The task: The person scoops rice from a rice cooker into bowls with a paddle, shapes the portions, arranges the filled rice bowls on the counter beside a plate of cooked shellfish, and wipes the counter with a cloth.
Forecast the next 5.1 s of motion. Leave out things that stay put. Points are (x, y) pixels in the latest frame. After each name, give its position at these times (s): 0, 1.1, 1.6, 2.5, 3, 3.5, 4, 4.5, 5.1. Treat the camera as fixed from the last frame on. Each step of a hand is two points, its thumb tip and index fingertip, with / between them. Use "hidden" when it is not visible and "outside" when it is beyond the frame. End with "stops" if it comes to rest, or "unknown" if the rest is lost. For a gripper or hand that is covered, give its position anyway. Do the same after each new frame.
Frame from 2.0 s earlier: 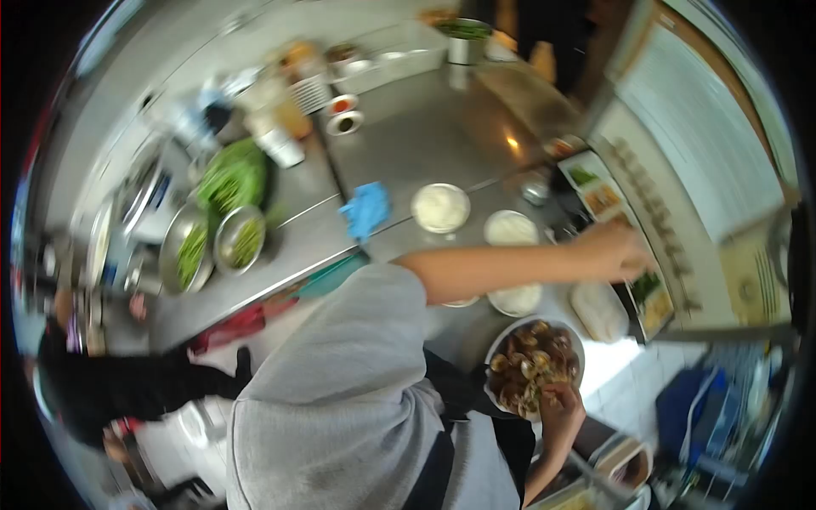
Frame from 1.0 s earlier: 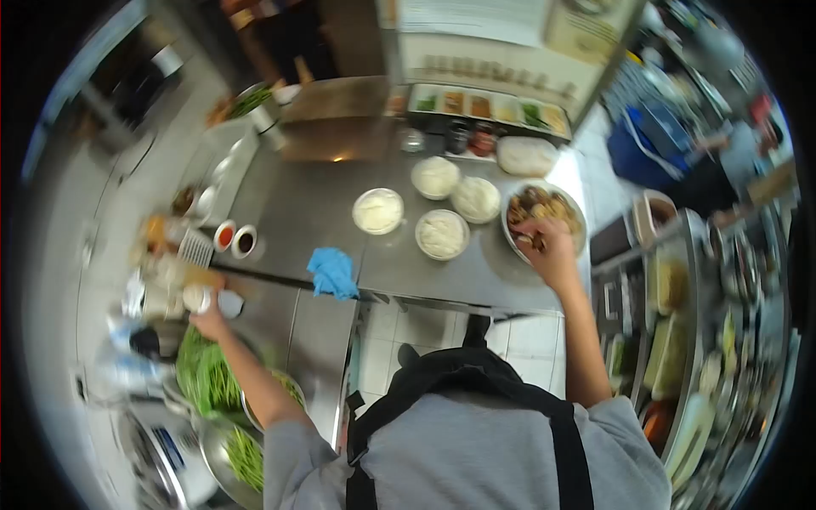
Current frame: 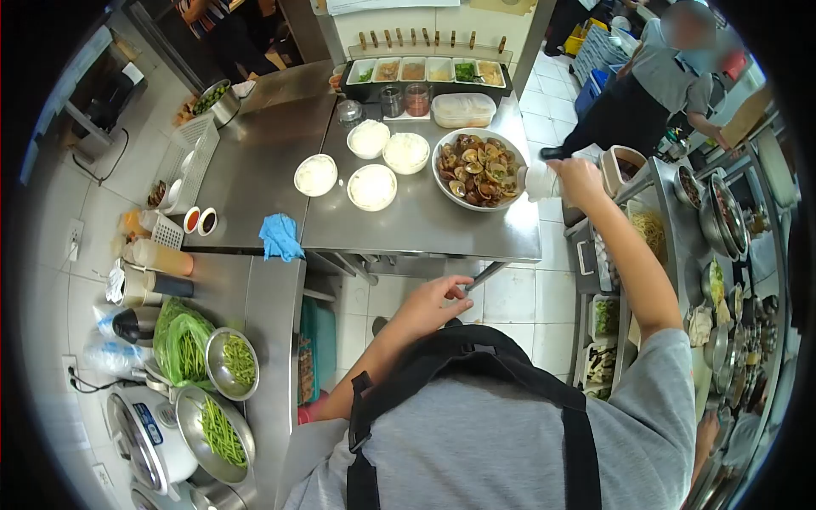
squeeze bottle wrapped in white paper: (546, 180) (268, 220) (186, 281) stops
small metal spoon: hidden hidden hidden (445, 76) (498, 128) (481, 162) (418, 87) hidden hidden
left hand: (468, 302)/(467, 279) (287, 212)/(258, 209) (191, 264)/(171, 286) (194, 168)/(176, 168) (254, 113)/(242, 108) (236, 125)/(223, 120) (181, 170)/(168, 167) (305, 132)/(315, 128) (608, 289)/(593, 299)
right hand: (567, 185)/(551, 161) (376, 136)/(374, 105) (425, 84)/(421, 88) (468, 87)/(460, 81) (512, 145)/(508, 133) (507, 172)/(502, 164) (428, 87)/(425, 85) (426, 79)/(426, 94) (595, 300)/(583, 286)

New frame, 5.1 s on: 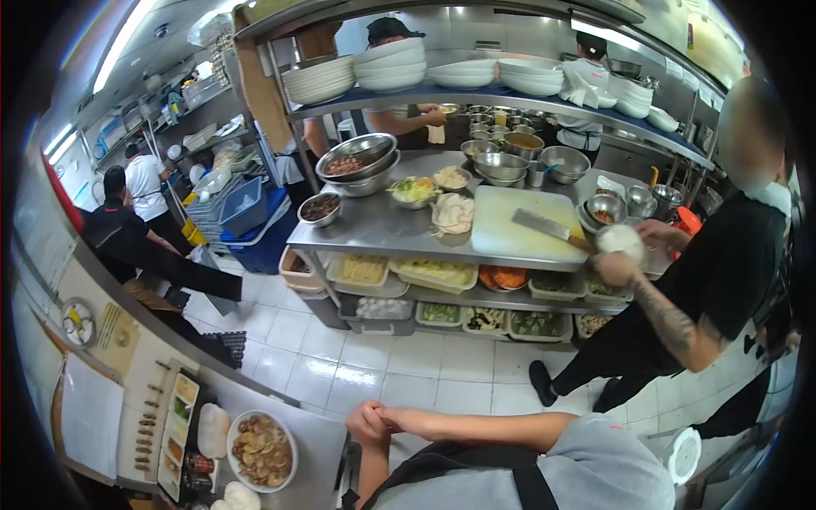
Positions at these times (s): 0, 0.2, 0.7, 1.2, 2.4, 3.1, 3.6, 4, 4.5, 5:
white square dish: hidden hidden hidden hidden hidden hidden (521, 231) (525, 449) outside outside
left hand: (363, 405)/(375, 411) (376, 379)/(384, 380) (470, 338)/(470, 342) (425, 329)/(425, 325) (442, 359)/(443, 363) (432, 360)/(431, 362) (467, 248)/(486, 249) (517, 474)/(503, 460) outside outside
right hand: (373, 417)/(361, 420) (445, 344)/(431, 340) (550, 147)/(549, 147) (568, 74)/(579, 75) (600, 95)/(601, 95) (596, 84)/(599, 74) (560, 226)/(554, 220) (552, 402)/(546, 417) (458, 486)/outside outside

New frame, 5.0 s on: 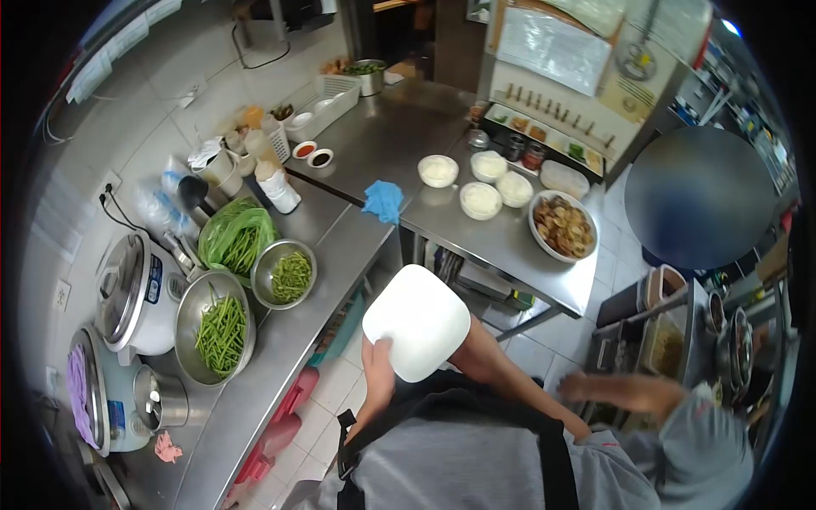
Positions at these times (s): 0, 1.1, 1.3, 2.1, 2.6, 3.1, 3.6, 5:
white square dish: (416, 323) (345, 213) (353, 205) (433, 198) (439, 211) (448, 203) (454, 201) (436, 201)
left hand: (387, 339)/(383, 317) (324, 232)/(321, 224) (331, 224)/(328, 216) (405, 203)/(406, 194) (425, 230)/(423, 228) (434, 224)/(435, 224) (441, 219)/(437, 219) (386, 206)/(378, 194)
right hand: (458, 306)/(430, 306) (452, 183)/(458, 180) (449, 186)/(451, 188) (592, 128)/(570, 123) (714, 208)/(709, 175) (742, 225)/(728, 181) (693, 197)/(691, 191) (506, 249)/(495, 241)

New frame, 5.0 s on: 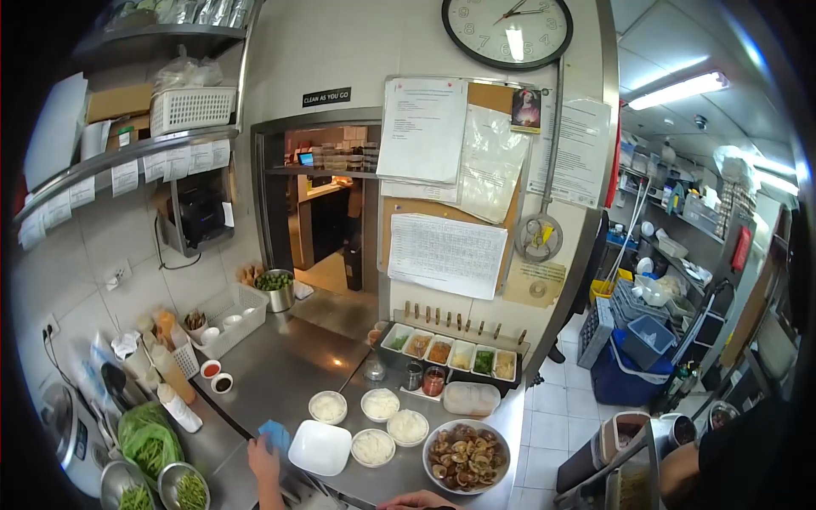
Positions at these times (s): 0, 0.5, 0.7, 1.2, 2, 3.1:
blue cloth: (274, 436) (243, 427) (263, 448) (213, 443) (226, 437) (227, 436)
left hand: (274, 449)/(266, 437) (232, 422)/(234, 422) (247, 447)/(251, 443) (191, 415)/(199, 412) (246, 456)/(244, 438) (143, 180)/(146, 168)
right hand: (385, 504)/(374, 495) (298, 469)/(296, 468) (256, 452)/(259, 444) (237, 462)/(235, 446) (231, 477)/(230, 477) (254, 460)/(254, 462)

